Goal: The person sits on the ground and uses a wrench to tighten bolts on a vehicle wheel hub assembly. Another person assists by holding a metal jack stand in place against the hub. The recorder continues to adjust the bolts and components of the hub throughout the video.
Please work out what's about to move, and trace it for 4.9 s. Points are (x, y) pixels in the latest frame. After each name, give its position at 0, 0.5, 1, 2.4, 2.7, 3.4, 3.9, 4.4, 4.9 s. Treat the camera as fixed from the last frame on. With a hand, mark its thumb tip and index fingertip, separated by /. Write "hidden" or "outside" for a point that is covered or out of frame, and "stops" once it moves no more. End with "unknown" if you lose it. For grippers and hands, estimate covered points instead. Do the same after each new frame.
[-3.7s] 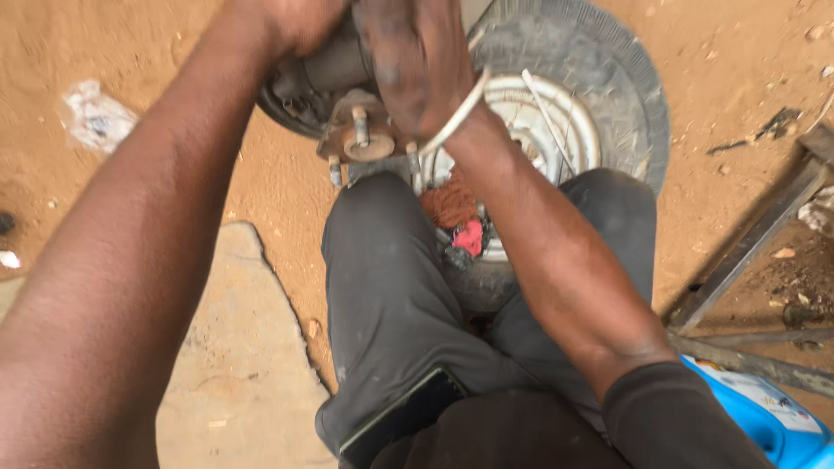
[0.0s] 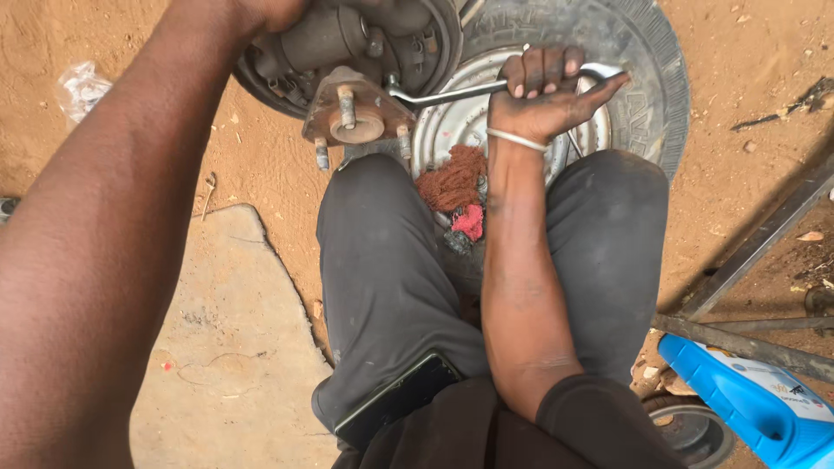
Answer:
silver double-ended ring wrench: (502, 85) (502, 108) (457, 8) (473, 31) (498, 116) (502, 103) (474, 108) (515, 61) (497, 114)
right hand: (642, 85)/(574, 83) (619, 128)/(564, 117) outside/(483, 26) outside/(456, 14) (611, 110)/(559, 102) (626, 98)/(558, 94) (480, 68)/(474, 82) (518, 34)/(493, 61) (539, 96)/(511, 101)

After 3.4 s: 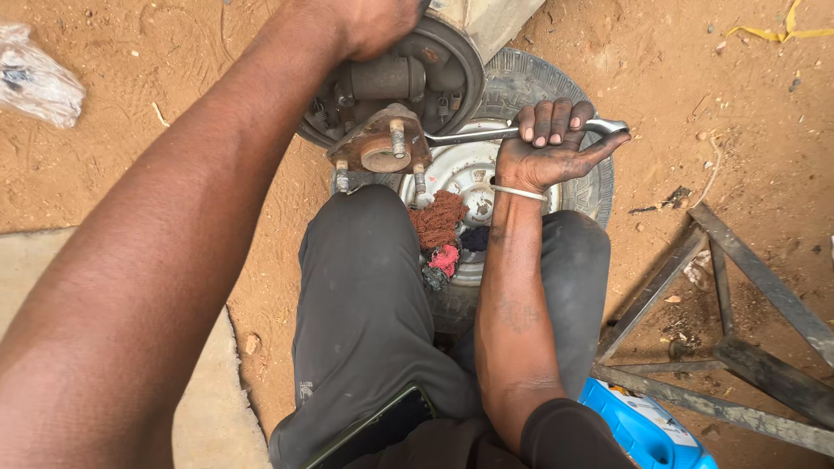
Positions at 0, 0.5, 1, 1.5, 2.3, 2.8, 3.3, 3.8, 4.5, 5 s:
silver double-ended ring wrench: (524, 132) (499, 132) (554, 97) (505, 140) hidden hidden hidden hidden hidden hidden
left hand: (403, 7)/(396, 12) outside outside outside outside outside outside (406, 10)/outside (396, 31)/(370, 20) (396, 35)/(372, 25)
right hand: (631, 139)/(576, 129) (512, 98)/(502, 110) (563, 75)/(531, 94) (543, 129)/(519, 131) (504, 153)/(522, 119) (450, 131)/(454, 118) (444, 133)/(450, 126) (426, 147)/(431, 130) (419, 158)/(423, 144) (417, 157)/(419, 146)

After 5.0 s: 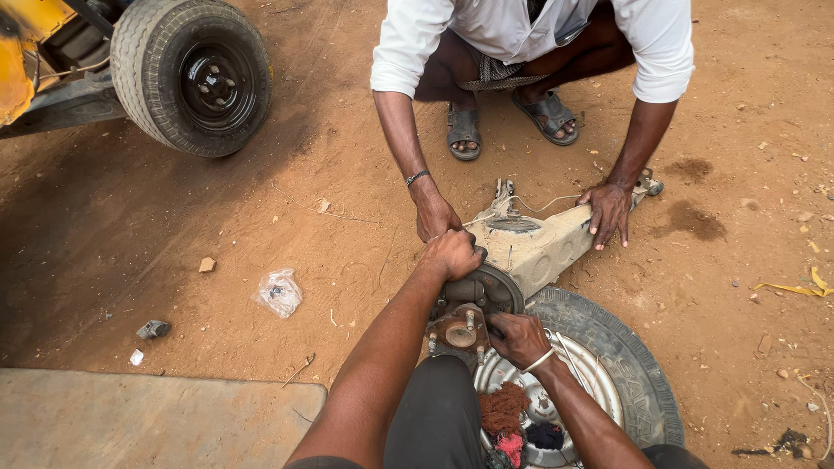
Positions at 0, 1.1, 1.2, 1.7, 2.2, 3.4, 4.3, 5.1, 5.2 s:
silver double-ended ring wrench: hidden hidden hidden hidden hidden (570, 347) (566, 311) (569, 309) (556, 314)
left hand: (480, 251)/(470, 250) (475, 252)/(467, 250) (476, 252)/(467, 249) (479, 250)/(470, 247) (492, 232)/(483, 231) unknown
right hand: (490, 334)/(491, 325) (487, 337)/(483, 319) (487, 339)/(482, 321) (490, 337)/(486, 321) (499, 324)/(498, 308) (566, 351)/(579, 354) (585, 309)/(563, 306) (581, 304)/(555, 304) (570, 313)/(550, 311)

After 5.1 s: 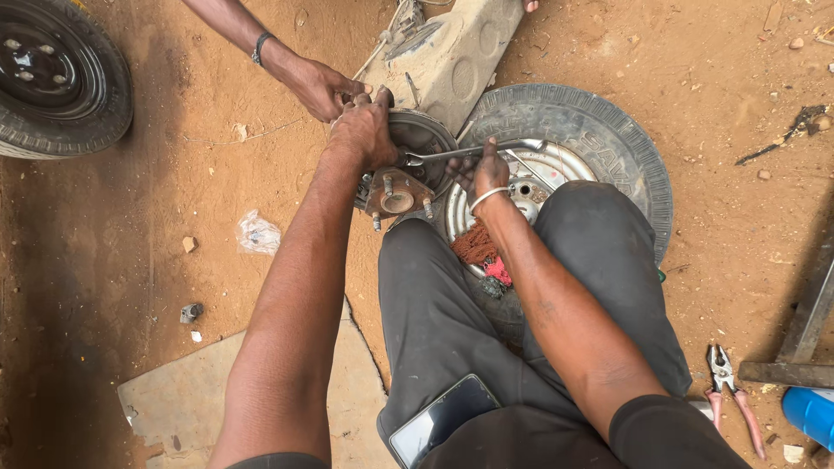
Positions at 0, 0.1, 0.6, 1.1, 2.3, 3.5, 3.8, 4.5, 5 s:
silver double-ended ring wrench: (476, 151) (467, 162) (495, 122) (411, 200) (411, 200) (529, 127) (489, 157) (418, 83) (473, 156)
left hand: (395, 161)/(379, 97) (394, 160)/(380, 98) (400, 140)/(376, 97) (325, 190)/(327, 195) (359, 211)/(353, 214) (397, 156)/(380, 92) (400, 161)/(385, 95) (395, 161)/(389, 93) (398, 162)/(395, 102)
right hand: (494, 136)/(470, 150) (488, 151)/(468, 159) (497, 97)/(488, 114) (406, 166)/(415, 175) (392, 183)/(402, 193) (499, 117)/(493, 128) (464, 152)/(454, 158) (472, 50)/(443, 59) (543, 133)/(507, 127)

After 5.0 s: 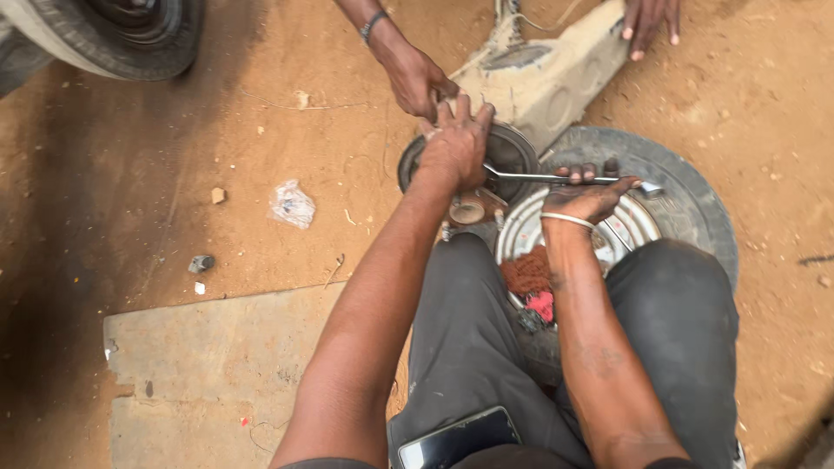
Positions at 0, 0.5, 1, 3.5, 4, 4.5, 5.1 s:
silver double-ended ring wrench: (571, 179) (525, 173) (573, 150) hidden hidden hidden (469, 29)
right hand: (643, 164)/(604, 148) (605, 163)/(576, 151) (620, 107)/(599, 118) unknown

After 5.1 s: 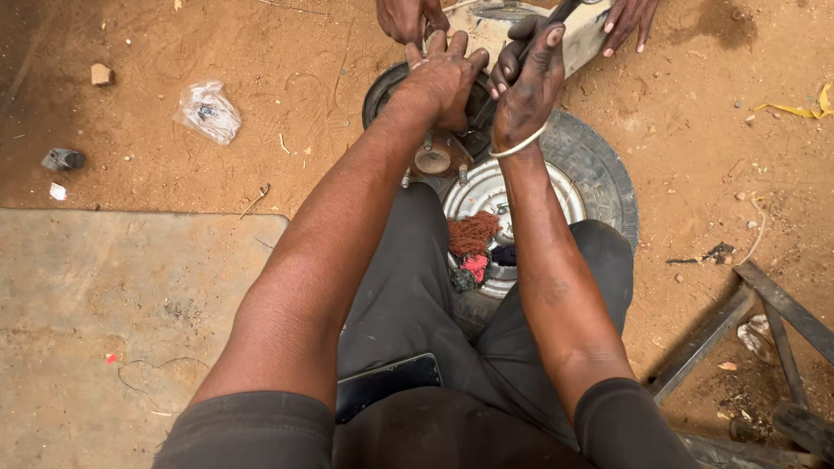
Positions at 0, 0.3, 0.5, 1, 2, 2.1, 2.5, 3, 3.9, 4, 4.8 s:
silver double-ended ring wrench: (528, 50) (522, 158) (560, 150) (518, 160) (542, 64) (582, 115) (584, 112) (532, 163) (549, 59) (548, 54) (581, 146)
left hand: (454, 137)/(486, 72) (461, 143)/(486, 80) (461, 140)/(487, 78) (465, 146)/(489, 85) (473, 146)/(495, 84) (475, 144)/(497, 84) (475, 147)/(497, 84) (473, 131)/(496, 79) (474, 145)/(500, 81) (476, 148)/(501, 83) (468, 120)/(503, 53)
right hand: (588, 73)/(542, 70) (579, 175)/(557, 164) (598, 143)/(566, 125) (590, 161)/(566, 147) (594, 74)/(550, 78) (610, 111)/(569, 98) (611, 115)/(572, 106) (573, 166)/(558, 163) (597, 66)/(552, 78) (602, 59)/(556, 71) (634, 131)/(595, 122)

